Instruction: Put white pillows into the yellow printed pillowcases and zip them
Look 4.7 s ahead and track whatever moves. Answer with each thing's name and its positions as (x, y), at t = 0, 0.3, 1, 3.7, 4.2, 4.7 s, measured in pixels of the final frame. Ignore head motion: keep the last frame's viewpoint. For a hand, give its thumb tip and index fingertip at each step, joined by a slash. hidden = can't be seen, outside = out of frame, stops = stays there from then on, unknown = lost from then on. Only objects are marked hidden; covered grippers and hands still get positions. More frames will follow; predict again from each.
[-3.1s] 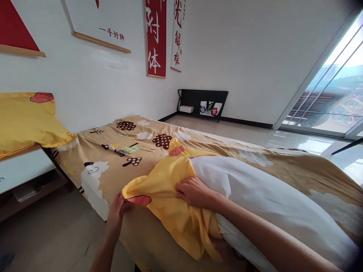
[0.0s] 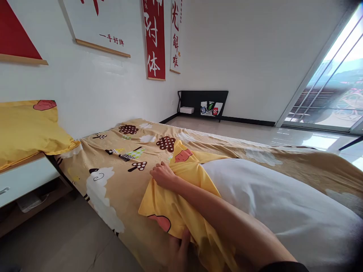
yellow printed pillowcase: (181, 200) (184, 204) (187, 198) outside (197, 206) (198, 212)
white pillow: (278, 208) (278, 208) (278, 208) outside (321, 218) (318, 220)
right hand: (154, 175)/(154, 177) (158, 192)/(159, 193) (188, 211)/(185, 214) outside (276, 246)/(260, 216) (271, 248)/(279, 254)

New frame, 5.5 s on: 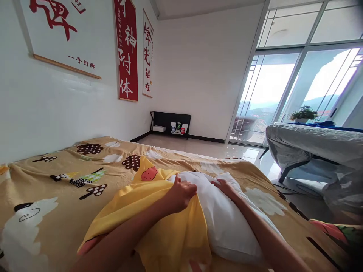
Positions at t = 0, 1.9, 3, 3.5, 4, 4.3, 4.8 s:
yellow printed pillowcase: (153, 219) (183, 170) (178, 194) (183, 204) (195, 230) (193, 232) (194, 238)
white pillow: (227, 215) (202, 230) outside stops
left hand: (193, 193)/(192, 197) (177, 181)/(179, 180) (154, 223)/(154, 229) unknown
right hand: (212, 181)/(214, 185) (229, 194)/(227, 187) (226, 209)/(212, 196) (278, 240)/(260, 233) outside outside outside

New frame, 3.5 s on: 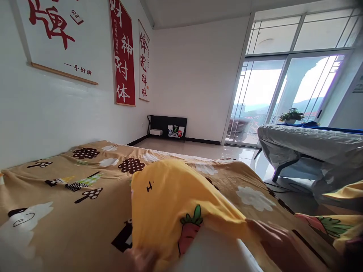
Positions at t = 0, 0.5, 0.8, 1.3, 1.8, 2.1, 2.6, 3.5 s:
yellow printed pillowcase: (176, 202) (185, 224) (184, 227) (184, 231) stops
right hand: (260, 230)/(244, 224) outside/(266, 266) outside outside outside outside outside outside

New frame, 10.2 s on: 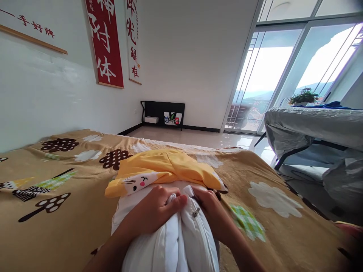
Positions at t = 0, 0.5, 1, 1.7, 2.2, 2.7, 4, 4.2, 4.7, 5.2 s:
yellow printed pillowcase: (164, 168) (164, 168) (164, 168) (164, 168) (164, 168) (164, 168) (167, 166) (166, 167) (155, 170) (145, 164)
white pillow: (169, 230) (170, 230) (172, 231) (167, 222) (165, 236) (170, 248) (169, 235) (168, 233) (195, 219) (216, 225)
left hand: (186, 196)/(177, 212) (189, 194)/(182, 210) (197, 205)/(192, 213) (185, 181)/(171, 191) (196, 191)/(182, 199) unknown
right hand: (185, 196)/(190, 208) (183, 200)/(187, 212) (185, 207)/(192, 220) (180, 270)/(170, 241) (179, 234)/(184, 213) (182, 221)/(176, 198) (188, 221)/(170, 198) (192, 217)/(177, 196) (237, 208)/(229, 195) (263, 233)/(251, 215)

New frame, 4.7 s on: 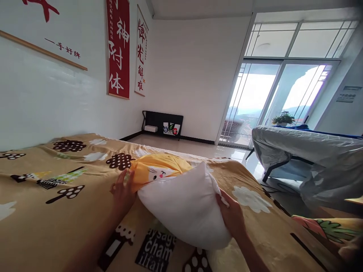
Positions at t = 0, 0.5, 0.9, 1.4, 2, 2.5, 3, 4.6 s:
yellow printed pillowcase: (159, 168) (154, 161) (156, 166) (160, 166) (158, 166) (157, 170) (154, 166) (165, 160)
white pillow: (187, 204) (203, 212) (187, 213) (164, 203) (168, 206) (187, 206) (188, 195) (212, 190)
left hand: (137, 184)/(134, 172) (165, 176)/(170, 171) (173, 178)/(173, 175) (157, 168)/(156, 170) (151, 174)/(153, 171) (152, 180)/(154, 178) (138, 179)/(140, 177) (171, 180)/(172, 187)
right hand: (216, 194)/(213, 188) (233, 212)/(228, 204) (214, 213)/(209, 195) (166, 184)/(164, 187) (167, 183)/(165, 185) (162, 225)/(160, 206) (159, 203)/(160, 185) (181, 186)/(184, 181)

